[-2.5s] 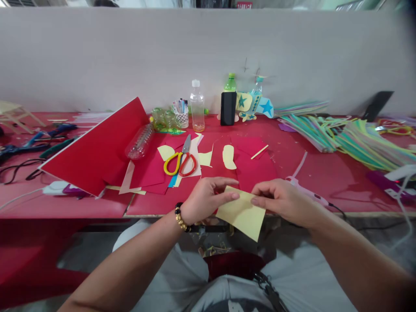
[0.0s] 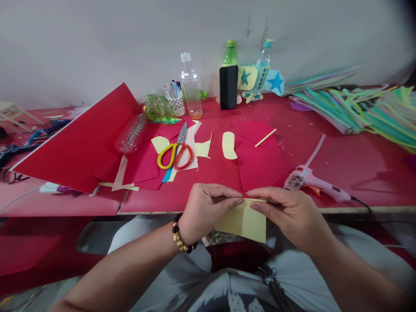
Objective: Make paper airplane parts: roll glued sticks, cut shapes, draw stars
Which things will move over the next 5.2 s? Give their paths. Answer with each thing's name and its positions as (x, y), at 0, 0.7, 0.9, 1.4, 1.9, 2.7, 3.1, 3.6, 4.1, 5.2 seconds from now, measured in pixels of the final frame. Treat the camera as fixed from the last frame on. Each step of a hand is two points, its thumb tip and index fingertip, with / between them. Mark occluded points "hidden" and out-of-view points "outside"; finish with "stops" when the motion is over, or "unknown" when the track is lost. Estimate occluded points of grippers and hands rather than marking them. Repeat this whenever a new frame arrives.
yellow rectangular paper sheet: (242, 221) (242, 222) (247, 221) (251, 225) (252, 225) (249, 227) (250, 226) (253, 219) (248, 224) (247, 220)
right hand: (251, 204)/(245, 199) (253, 202)/(248, 203) (256, 199)/(250, 201) (260, 199)/(255, 200) (259, 200)/(254, 201) (253, 203)/(249, 203) (255, 202)/(250, 203) (261, 197)/(256, 198) (254, 202)/(250, 201) (250, 203)/(244, 200)

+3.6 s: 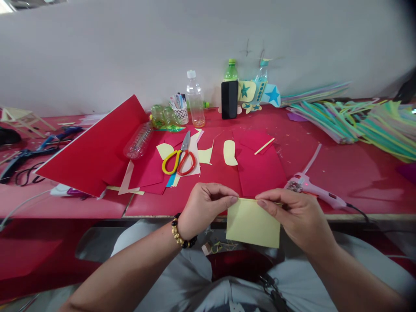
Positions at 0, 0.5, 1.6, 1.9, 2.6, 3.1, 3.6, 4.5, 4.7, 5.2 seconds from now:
yellow rectangular paper sheet: (253, 223) (248, 227) (247, 223) (248, 225) (249, 225) (247, 222) (246, 220) (236, 208) (233, 206) (227, 207)
left hand: (239, 199)/(239, 198) (245, 205)/(245, 201) (246, 208)/(246, 204) (242, 204)/(245, 200) (241, 204)/(244, 200) (242, 200)/(243, 197) (241, 201)/(240, 196) (235, 190)/(233, 187) (233, 190)/(231, 187) (226, 191)/(225, 189)
right hand: (259, 202)/(255, 203) (253, 206)/(250, 205) (250, 207)/(244, 205) (252, 205)/(248, 204) (253, 205)/(248, 205) (254, 200)/(248, 200) (252, 201)/(247, 198) (239, 189)/(234, 185) (237, 189)/(233, 186) (229, 189)/(226, 188)

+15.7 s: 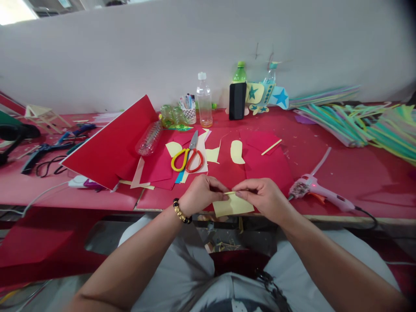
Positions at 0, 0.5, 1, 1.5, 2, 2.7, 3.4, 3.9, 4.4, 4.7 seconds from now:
right hand: (236, 193)/(232, 194) (234, 194)/(230, 192) (234, 193)/(231, 198) (234, 196)/(231, 200) (232, 197)/(233, 204) (232, 196)/(233, 201) (233, 195)/(233, 201) (234, 195)/(230, 199) stops

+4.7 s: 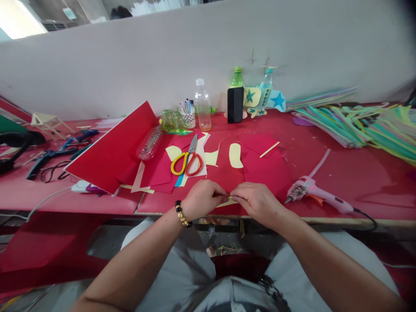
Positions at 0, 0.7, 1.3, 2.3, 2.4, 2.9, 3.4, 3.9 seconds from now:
yellow rectangular paper sheet: (229, 202) (230, 201) (229, 202) (226, 201) (226, 201) (226, 213) (224, 207) (224, 198)
left hand: (227, 199)/(230, 200) (225, 203)/(228, 202) (224, 205)/(228, 204) (219, 202)/(223, 197) (219, 203)/(223, 198) (218, 219)/(217, 205) (223, 207)/(226, 207) (220, 206)/(229, 207)
right hand: (233, 197)/(230, 201) (233, 196)/(233, 202) (233, 199)/(233, 203) (233, 191)/(232, 194) (233, 192)/(232, 195) (229, 205)/(228, 206) (227, 197)/(227, 196) (225, 186)/(224, 186)

